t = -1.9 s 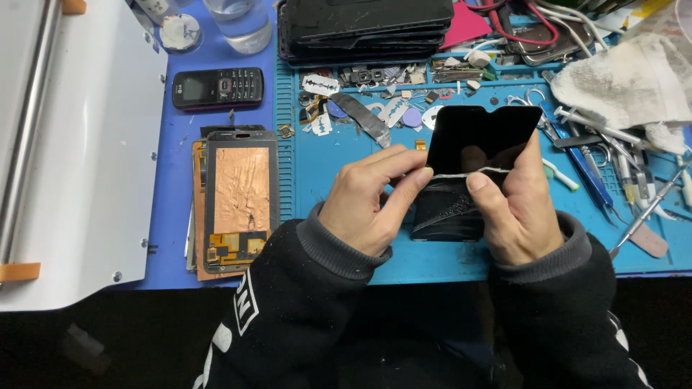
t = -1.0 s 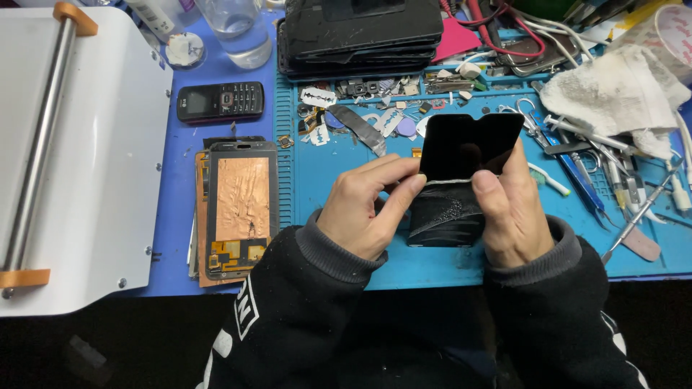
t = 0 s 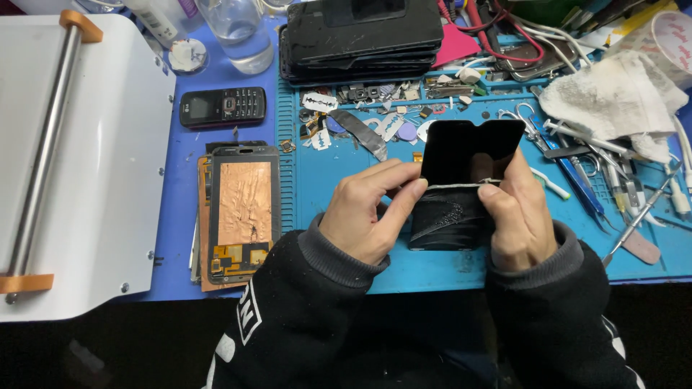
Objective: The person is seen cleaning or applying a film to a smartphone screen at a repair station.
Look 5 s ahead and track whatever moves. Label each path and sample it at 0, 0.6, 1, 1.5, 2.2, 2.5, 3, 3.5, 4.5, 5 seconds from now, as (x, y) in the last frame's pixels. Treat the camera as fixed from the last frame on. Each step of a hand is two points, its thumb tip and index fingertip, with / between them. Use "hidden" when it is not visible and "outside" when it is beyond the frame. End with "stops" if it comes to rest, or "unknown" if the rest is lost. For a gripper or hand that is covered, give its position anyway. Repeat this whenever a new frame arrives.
left hand: (420, 178)/(434, 178) (420, 186)/(431, 178) (422, 181)/(432, 178) (421, 181)/(432, 176) (420, 183)/(433, 176) (422, 181)/(433, 176) (422, 181)/(434, 178) (421, 183)/(433, 179) (420, 191)/(429, 175) (426, 199)/(438, 179)
right hand: (478, 187)/(468, 135) (476, 177)/(474, 171) (494, 175)/(465, 165) (490, 176)/(463, 168) (503, 182)/(468, 169) (485, 182)/(462, 177) (481, 185)/(461, 180) (493, 180)/(465, 168) (498, 177)/(494, 171) (504, 186)/(500, 180)

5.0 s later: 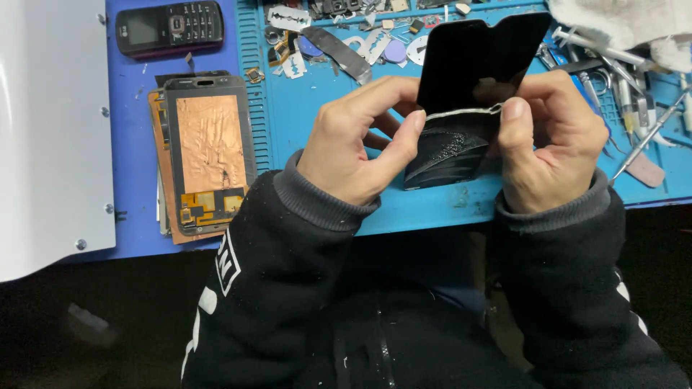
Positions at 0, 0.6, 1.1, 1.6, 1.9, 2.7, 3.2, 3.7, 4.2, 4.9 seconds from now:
black smartphone screen panel: (465, 106) (461, 123) (462, 121) (462, 124) (462, 122) (455, 122) (455, 121) (458, 114) stops
left hand: (419, 124)/(434, 97) (419, 127)/(434, 113) (416, 128)/(430, 112) (414, 131)/(429, 113) (414, 130)/(429, 113) (410, 135)/(426, 110) (413, 122)/(430, 108) (413, 122)/(435, 102) stops
right hand: (512, 105)/(507, 99) (527, 122)/(486, 121) (509, 130)/(495, 124) (510, 128)/(496, 132) (520, 124)/(497, 125) (498, 138)/(484, 125) (506, 128)/(480, 132) (502, 114)/(486, 125) (504, 114)/(486, 126) (507, 120)/(484, 128)

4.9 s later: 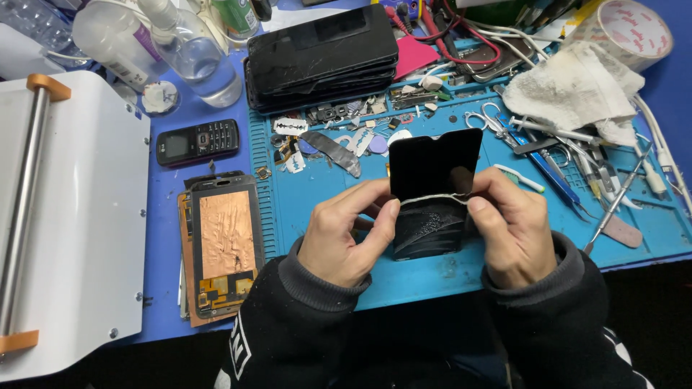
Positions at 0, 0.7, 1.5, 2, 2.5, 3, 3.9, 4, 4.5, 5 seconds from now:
right hand: (474, 195)/(458, 202) (463, 202)/(460, 207) (463, 203)/(453, 209) (458, 192)/(457, 204) (470, 198)/(457, 204) (471, 205)/(461, 202) (468, 197)/(458, 211) (470, 197)/(462, 209) (466, 197)/(461, 214) (458, 194)/(454, 211)

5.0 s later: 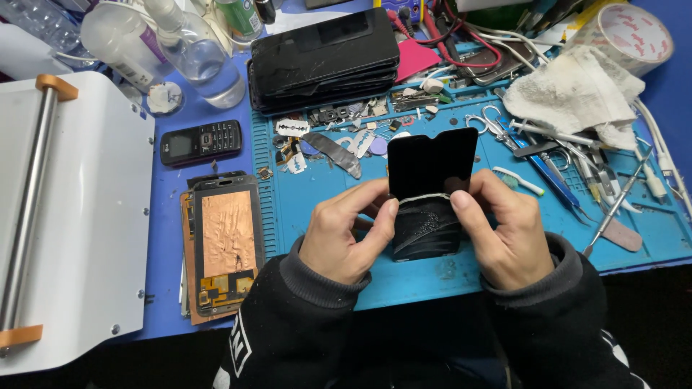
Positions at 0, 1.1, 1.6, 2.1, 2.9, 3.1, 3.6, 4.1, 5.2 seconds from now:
left hand: (394, 202)/(406, 181) (394, 205)/(406, 187) (394, 204)/(406, 185) (393, 205)/(403, 186) (384, 218)/(395, 191) (382, 210)/(398, 190) (386, 216)/(400, 182) (391, 211)/(398, 206) (390, 214)/(397, 186)
right hand: (457, 194)/(453, 211) (479, 203)/(459, 210) (463, 199)/(451, 213) (461, 200)/(457, 215) (403, 208)/(438, 155) (405, 210)/(444, 151) (415, 212)/(445, 156) (409, 217)/(445, 158) (428, 212)/(445, 163)

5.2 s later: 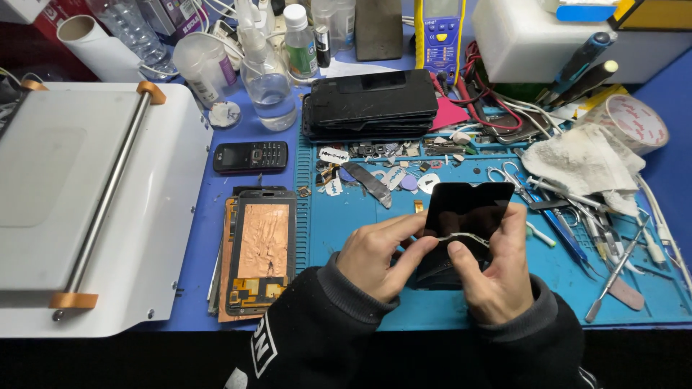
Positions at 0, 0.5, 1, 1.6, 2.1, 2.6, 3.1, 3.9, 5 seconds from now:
right hand: (457, 248)/(478, 205) (451, 242)/(478, 202) (466, 249)/(478, 206) (464, 247)/(479, 203) (466, 248)/(475, 209) (453, 241)/(476, 205) (442, 241)/(470, 213) (461, 233)/(476, 206) (465, 231)/(472, 209)

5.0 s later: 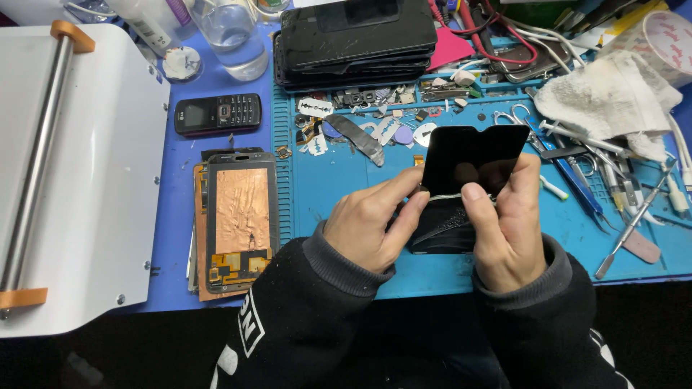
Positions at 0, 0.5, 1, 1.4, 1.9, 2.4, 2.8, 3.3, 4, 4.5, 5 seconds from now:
black smartphone screen panel: (462, 189) (462, 190) (463, 192) (462, 191) (456, 193) (459, 192) (461, 187) (461, 187) (454, 192) (442, 198) (442, 204)
left hand: (421, 199)/(434, 175) (418, 200)/(437, 173) (420, 201)/(436, 173) (418, 200)/(438, 173) (425, 205)/(428, 186) (427, 205)/(433, 169) (430, 202)/(431, 164) (429, 202)/(431, 164) (428, 203)/(432, 172) (415, 207)/(419, 186) (413, 208)/(423, 198)
right hand: (465, 190)/(473, 163) (479, 203)/(478, 159) (475, 198)/(475, 169) (473, 191)/(470, 166) (480, 195)/(470, 160) (476, 196)/(471, 186) (489, 204)/(475, 174) (492, 203)/(471, 168) (474, 193)/(459, 189) (466, 207)/(449, 176) (464, 206)/(445, 195)

